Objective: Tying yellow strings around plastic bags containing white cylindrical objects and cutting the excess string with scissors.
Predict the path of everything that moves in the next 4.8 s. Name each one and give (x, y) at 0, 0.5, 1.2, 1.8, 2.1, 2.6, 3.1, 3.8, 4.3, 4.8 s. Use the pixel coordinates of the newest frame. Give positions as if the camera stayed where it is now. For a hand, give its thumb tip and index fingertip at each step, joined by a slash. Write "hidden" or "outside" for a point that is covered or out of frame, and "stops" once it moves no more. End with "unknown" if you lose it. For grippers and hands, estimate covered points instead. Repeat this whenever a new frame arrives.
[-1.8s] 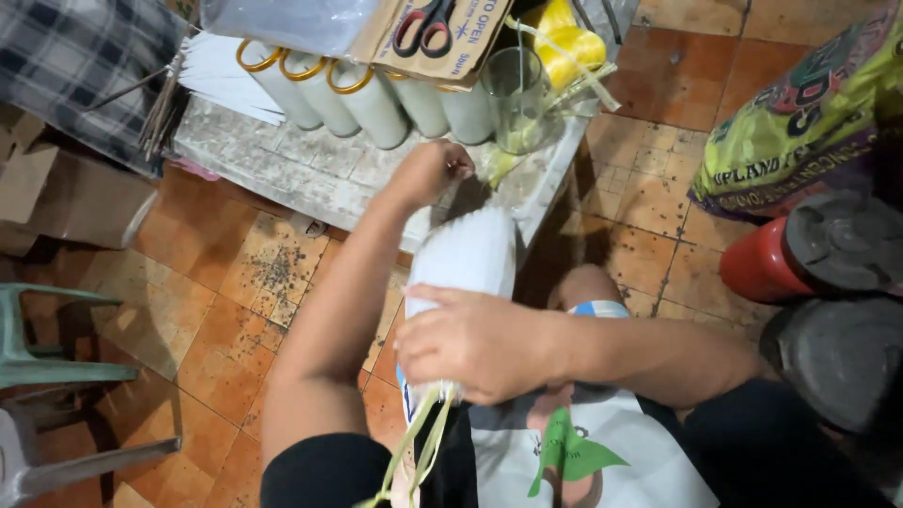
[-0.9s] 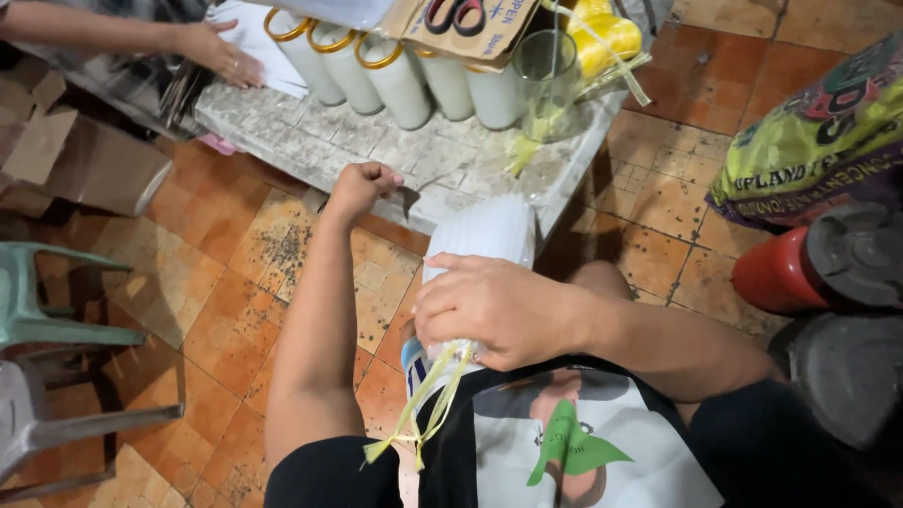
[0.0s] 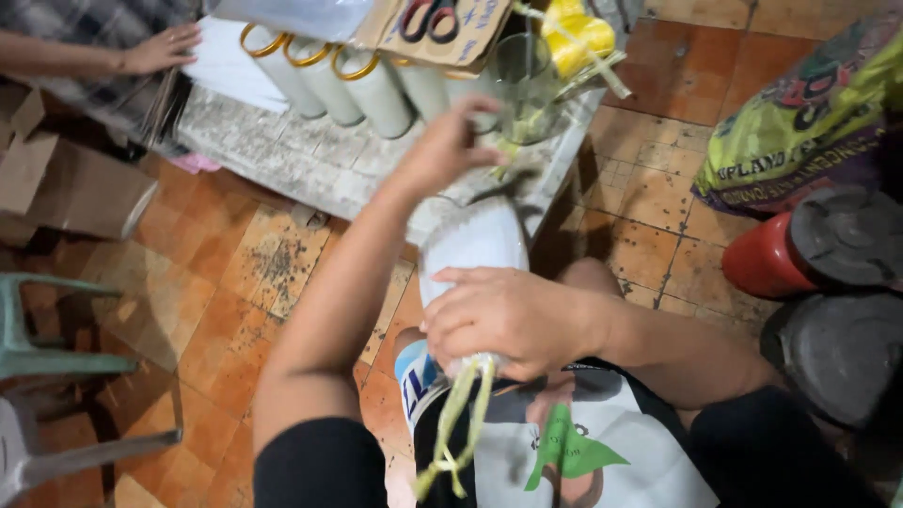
plastic bag of white candles: (476, 268) (535, 258) (509, 253) (503, 244) (483, 236) (433, 226) (408, 236) stops
yellow string: hidden hidden hidden hidden (512, 132) hidden hidden (351, 289) (362, 252) (374, 207)
left hand: (502, 159)/(491, 118) (580, 145)/(582, 143) (598, 103)/(590, 106) (610, 109)/(614, 119) (498, 97)/(513, 108) (350, 148)/(353, 102) (312, 191)/(325, 182) (123, 324)/(132, 303) (331, 214)/(349, 184) (383, 207)/(363, 193)
right hand: (471, 374)/(445, 366) (615, 381)/(510, 372) (518, 366)/(494, 356) (523, 330)/(478, 347) (472, 305)/(457, 322) (385, 168)/(381, 164) (374, 184)/(376, 187) (378, 194)/(377, 196) (379, 194)/(377, 198) (371, 195)/(375, 204)

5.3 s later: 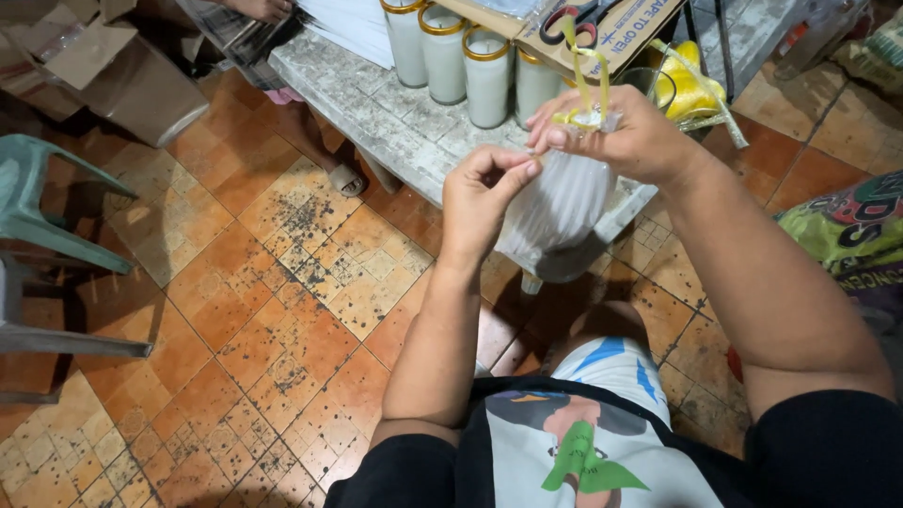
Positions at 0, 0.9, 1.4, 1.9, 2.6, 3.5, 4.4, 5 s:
plastic bag of white candles: (559, 193) (563, 197) (559, 196) (559, 198) (554, 199) (552, 194) (542, 206) (551, 193)
yellow string: (533, 155) (524, 153) (523, 151) (527, 161) (495, 154) (500, 152) (542, 156) (544, 117)
left hand: (535, 167)/(528, 162) (521, 172)/(511, 173) (523, 164)/(510, 173) (528, 166)/(510, 172) (489, 163)/(492, 165) (450, 158)/(417, 88) (440, 113)/(439, 111) (547, 101)/(555, 99)
right hand: (549, 141)/(537, 145) (548, 146)/(538, 151) (547, 147)/(536, 151) (547, 154)/(530, 154) (550, 148)/(540, 152) (546, 141)/(538, 149) (538, 155)/(522, 171) (539, 133)/(537, 133)

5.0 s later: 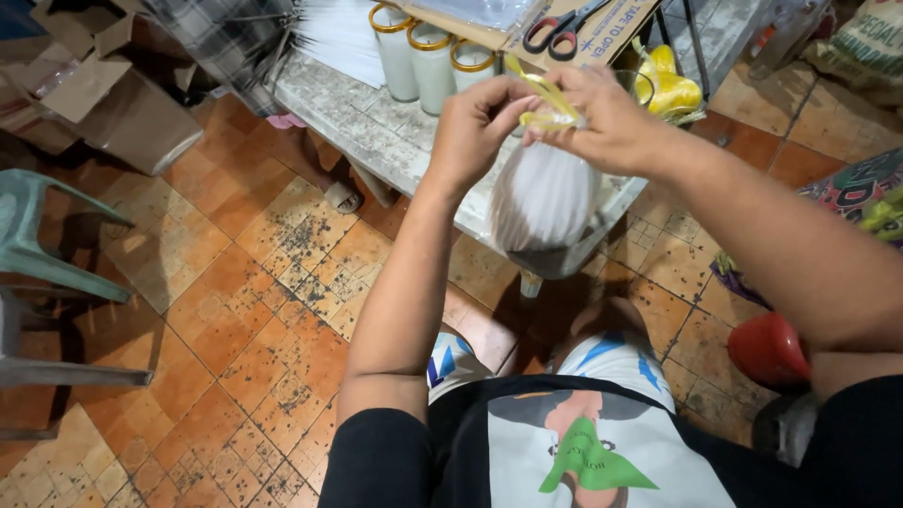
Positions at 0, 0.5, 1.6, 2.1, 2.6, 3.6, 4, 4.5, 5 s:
plastic bag of white candles: (545, 190) (542, 190) (546, 183) (543, 194) (558, 197) (556, 178) stops
yellow string: (533, 119) (520, 120) (541, 158) hidden hidden (499, 84) (562, 134) (554, 115) (602, 138)
left hand: (535, 103)/(542, 101) (503, 128)/(500, 143) (534, 230)/(549, 209) (654, 166)/(658, 165) (565, 22)/(561, 45) (489, 64)/(501, 93) (552, 149)/(559, 163) (560, 138)/(576, 154) (610, 141)/(603, 146)
right hand: (529, 134)/(527, 135) (530, 124)/(530, 128) (525, 122)/(537, 108) (529, 137)/(558, 122) (520, 144)/(540, 148) (523, 106)/(535, 89) (537, 93)/(549, 79) (522, 94)/(532, 67) (542, 68)/(560, 75)

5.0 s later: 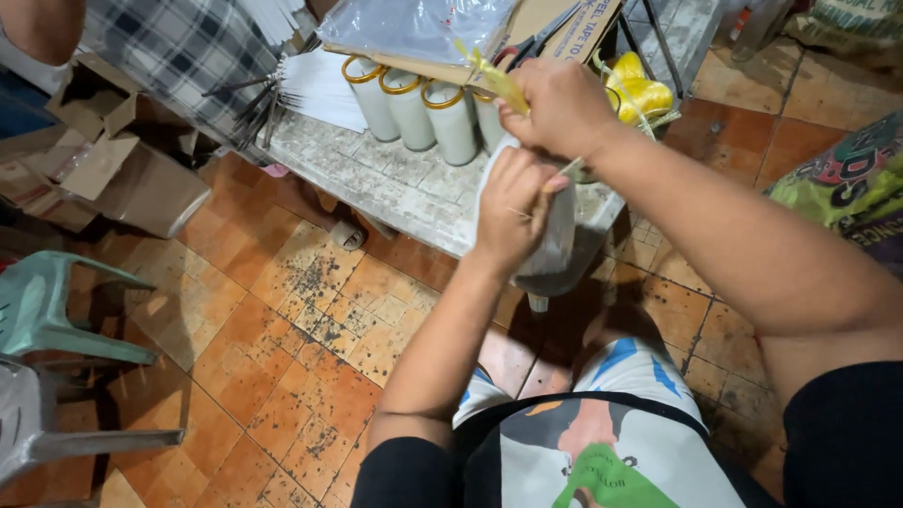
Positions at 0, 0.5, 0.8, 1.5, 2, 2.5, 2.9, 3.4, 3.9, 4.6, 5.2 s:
plastic bag of white candles: (536, 212) (517, 213) (518, 211) (549, 206) (545, 208) (538, 205) (538, 206) (537, 211) (530, 216) (518, 213) (529, 211)
yellow string: (562, 172) (597, 182) (584, 172) (548, 145) (553, 154) (522, 147) (515, 144) (517, 163) (519, 172) (541, 163) (551, 156)
left hand: (560, 183)/(559, 184) (612, 200)/(597, 201) (606, 182)/(608, 177) (559, 160)/(562, 150) (544, 159)/(552, 147) (505, 161)/(518, 154) (483, 175)/(488, 136) (524, 197)/(523, 178) (474, 221)/(479, 211) (367, 390)/(380, 367) (517, 147)/(516, 139)
right hand: (500, 112)/(518, 116) (497, 175)/(524, 134) (501, 165)/(532, 133) (562, 113)/(537, 122) (565, 157)/(581, 153) (536, 159)/(539, 156) (534, 142)/(537, 127) (521, 155)/(521, 144) (517, 149)/(519, 152) (518, 137)/(514, 145) (523, 156)/(521, 148)

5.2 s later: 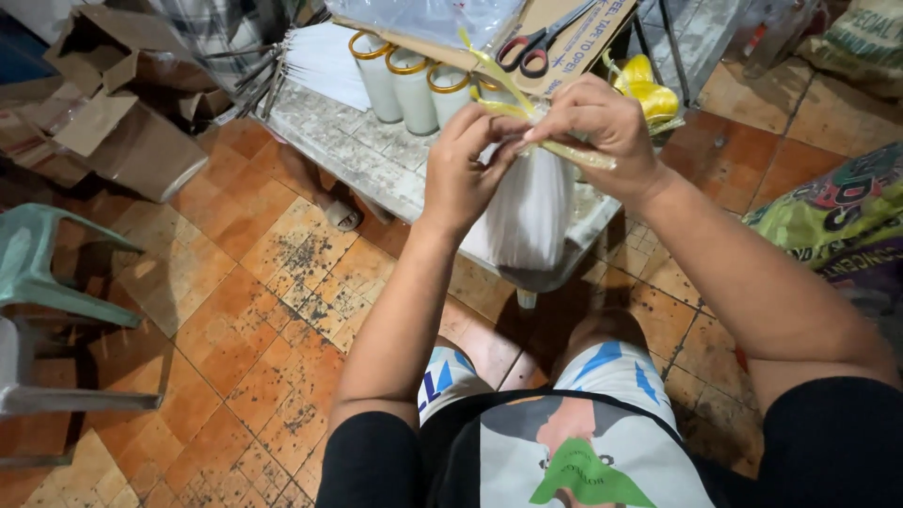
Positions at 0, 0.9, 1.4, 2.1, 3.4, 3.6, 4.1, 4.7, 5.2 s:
yellow string: (557, 147) (523, 135) (529, 133) (524, 124) (529, 136) (531, 142) (535, 142) (540, 138) (530, 136)
left hand: (524, 135)/(525, 127) (533, 174)/(527, 146) (527, 143)/(522, 131) (518, 139)/(525, 134) (530, 138)/(522, 143) (530, 140)/(522, 145) (531, 142)/(524, 146) (518, 151)/(516, 147) (494, 122)/(490, 121)
right hand: (530, 145)/(529, 136) (529, 132)/(544, 101) (524, 133)/(577, 68) (530, 138)/(564, 84) (528, 141)/(537, 133) (536, 149)/(546, 153) (534, 151)/(538, 135) (563, 145)/(568, 145) (552, 151)/(547, 152)

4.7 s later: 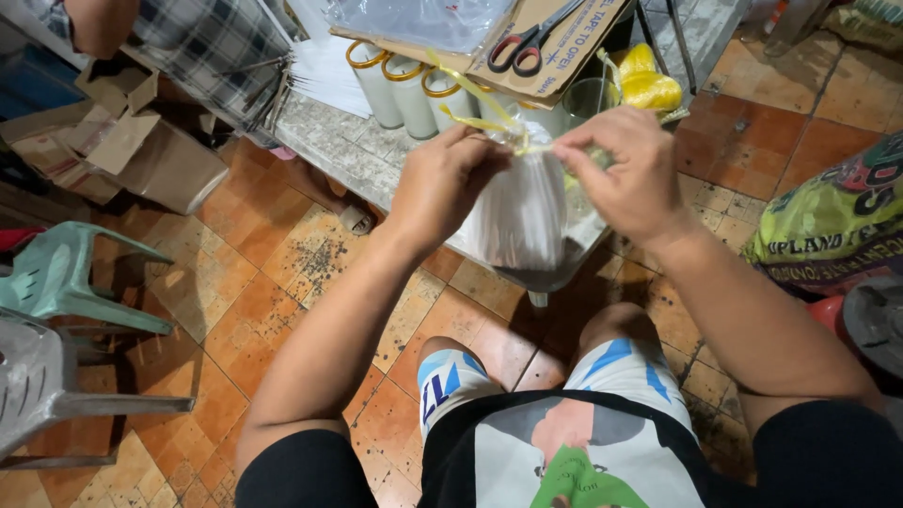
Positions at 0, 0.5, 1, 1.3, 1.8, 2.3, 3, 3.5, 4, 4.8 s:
yellow string: (531, 147) (520, 145) (516, 142) (528, 136) (519, 143) (524, 156) (510, 157) (513, 155) (515, 150) (518, 148)
left hand: (509, 161)/(506, 157) (484, 132)/(482, 131) (496, 153)/(501, 162) (519, 162)/(512, 162) (514, 164)/(510, 152) (513, 183)/(518, 180) (507, 162)/(507, 159) (503, 166)/(504, 156) (501, 153)/(506, 156) (474, 142)/(465, 149)
right hand: (555, 152)/(561, 152) (540, 162)/(535, 163) (533, 142)/(532, 145) (534, 147)/(544, 155) (540, 153)/(537, 147) (532, 144)/(592, 67) (523, 155)/(567, 105) (520, 158)/(556, 116) (526, 175)/(525, 160) (541, 152)/(548, 149)

